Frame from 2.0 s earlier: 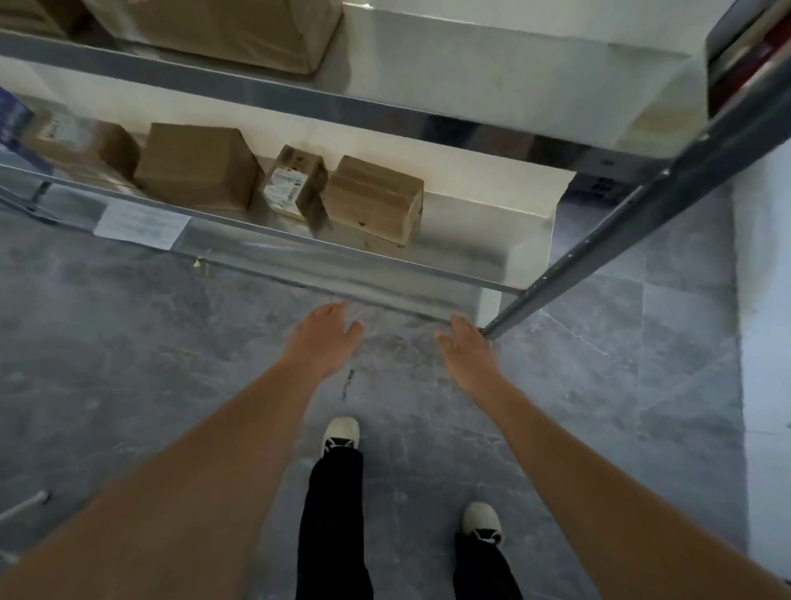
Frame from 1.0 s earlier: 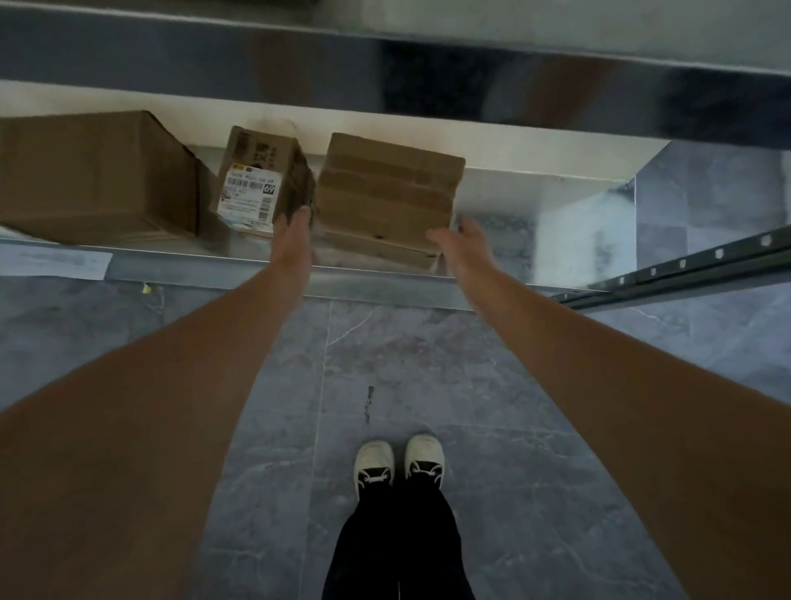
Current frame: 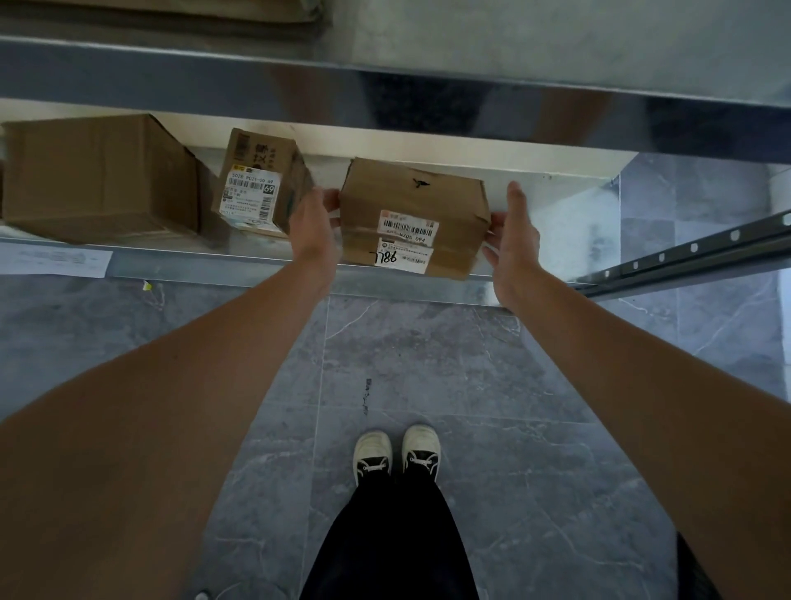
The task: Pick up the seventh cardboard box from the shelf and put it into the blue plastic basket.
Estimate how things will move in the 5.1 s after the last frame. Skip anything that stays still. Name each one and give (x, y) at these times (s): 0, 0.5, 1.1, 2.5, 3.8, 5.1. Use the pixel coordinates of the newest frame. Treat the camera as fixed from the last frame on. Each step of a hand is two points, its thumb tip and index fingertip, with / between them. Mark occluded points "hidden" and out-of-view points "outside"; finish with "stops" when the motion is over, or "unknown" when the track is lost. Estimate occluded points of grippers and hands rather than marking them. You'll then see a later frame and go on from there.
brown cardboard box with two white labels: (413, 220) (414, 234) (410, 235) (436, 214) stops
small narrow cardboard box: (261, 183) (261, 183) (261, 183) (261, 183) (250, 199) (262, 201)
left hand: (323, 196)/(351, 198) (328, 202)/(351, 206) (338, 202)/(354, 210) (198, 213)/(218, 216) (181, 204)/(202, 220) outside/(34, 229)
right hand: (509, 187)/(476, 218) (493, 186)/(474, 216) (480, 197)/(468, 217) (274, 222)/(264, 231) (280, 204)/(255, 215) (104, 171)/(128, 203)

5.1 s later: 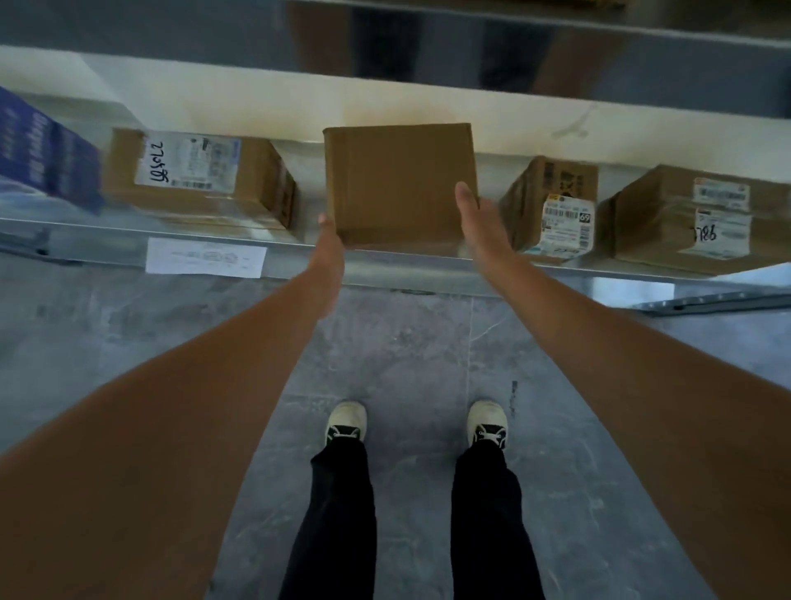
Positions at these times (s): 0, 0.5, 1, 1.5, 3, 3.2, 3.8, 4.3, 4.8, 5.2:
large brown cardboard box: (400, 186) (395, 204) (404, 229) (409, 242) (475, 213) stops
left hand: (328, 213)/(335, 235) (297, 206)/(306, 221) (290, 187)/(324, 199) (316, 184)/(340, 189) (81, 214)/(95, 215) (90, 180)/(103, 185) (90, 198)/(105, 196) (43, 180)/(68, 181) outside outside
right hand: (455, 178)/(452, 210) (458, 208)/(458, 216) (509, 187)/(470, 207) (487, 208)/(463, 225) (270, 176)/(294, 168) (240, 159)/(282, 167) (249, 185)/(255, 188) (216, 147)/(251, 154) outside outside/(19, 144)

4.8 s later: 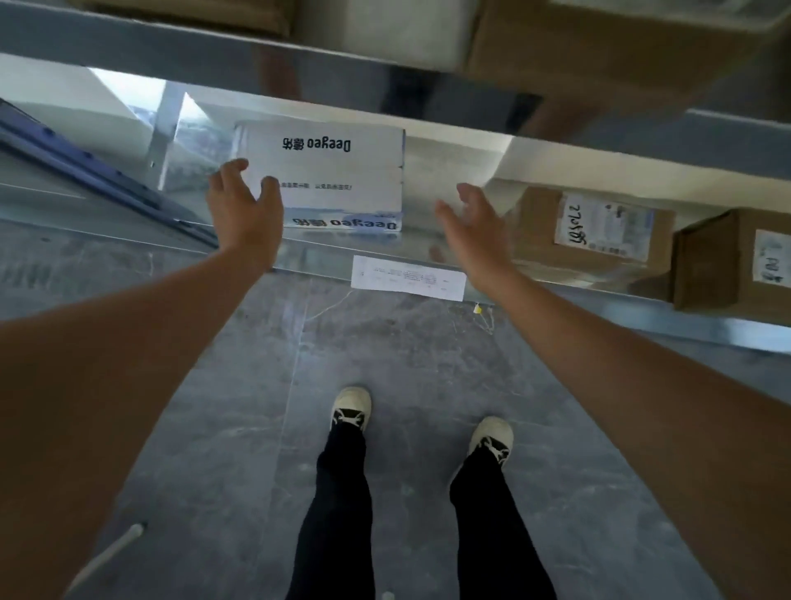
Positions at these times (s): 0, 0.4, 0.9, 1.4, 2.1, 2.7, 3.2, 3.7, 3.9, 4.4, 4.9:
white and blue Deeyeo box: (321, 176) (321, 176) (336, 188) (357, 213) (366, 245) (380, 278) (364, 337) (331, 379) (312, 311) (343, 319) (437, 397)
left hand: (263, 179)/(244, 161) (241, 188)/(238, 198) (221, 176)/(243, 185) (217, 181)/(250, 192) (258, 200)/(272, 211) (232, 226)/(257, 242) (209, 276)/(219, 297) (273, 307)/(298, 327) (215, 285)/(254, 307) (143, 265)/(193, 287) (302, 314)/(344, 339)
right hand: (439, 201)/(454, 186) (405, 182)/(422, 192) (408, 172)/(402, 190) (437, 167)/(419, 188) (435, 201)/(438, 230) (460, 252)/(456, 277) (428, 301)/(430, 284) (352, 237)/(383, 225) (406, 280)/(448, 295) (379, 348)/(414, 329) (563, 442)/(514, 434)

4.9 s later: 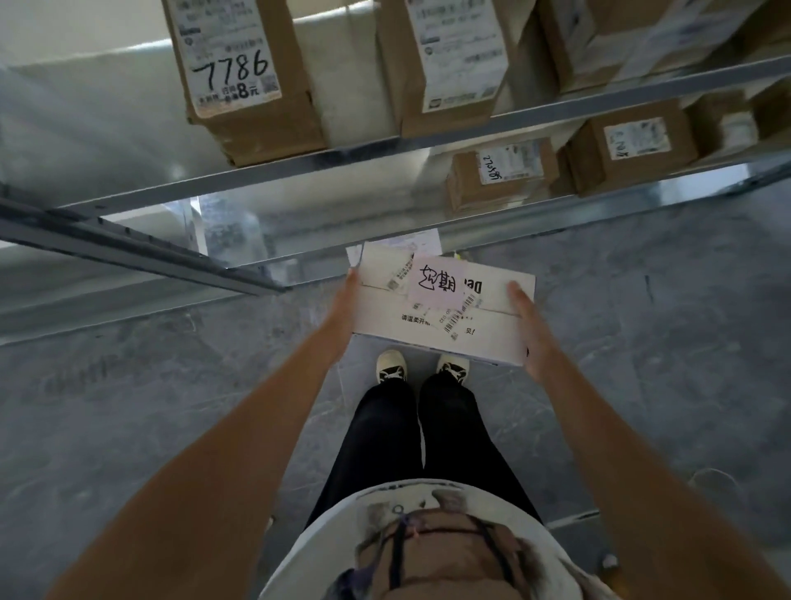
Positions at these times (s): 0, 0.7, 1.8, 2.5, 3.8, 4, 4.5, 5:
white and blue Deeyeo box: (442, 304) (685, 346) outside outside outside outside outside outside
left hand: (356, 271)/(379, 281) (639, 261)/(632, 289) outside outside outside outside outside outside
right hand: (506, 284)/(488, 298) outside/(730, 360) outside outside outside outside outside outside

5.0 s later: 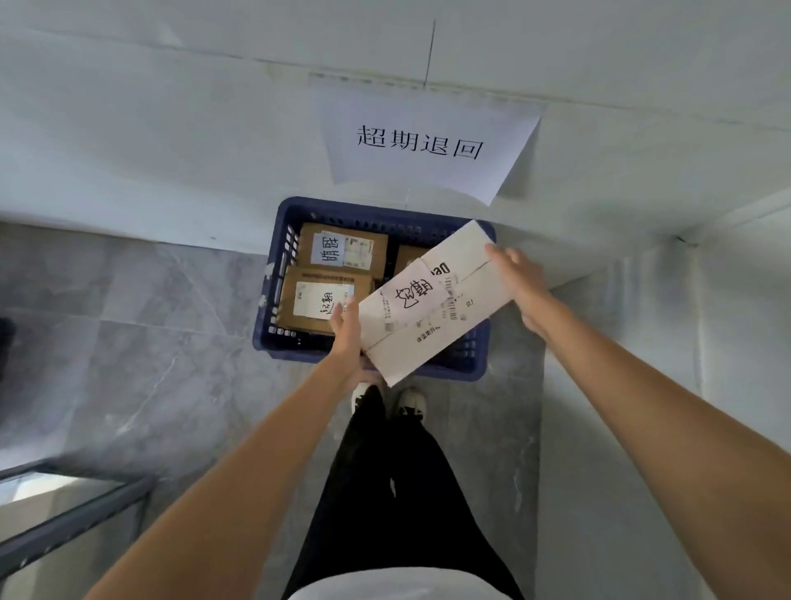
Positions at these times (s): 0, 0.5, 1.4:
white and blue Deeyeo box: (431, 302) (419, 294) (408, 281)
left hand: (352, 300)/(346, 309) (376, 317)/(385, 337) (390, 315)/(393, 316)
right hand: (489, 244)/(488, 255) (428, 241)/(440, 234) (418, 245)/(438, 234)

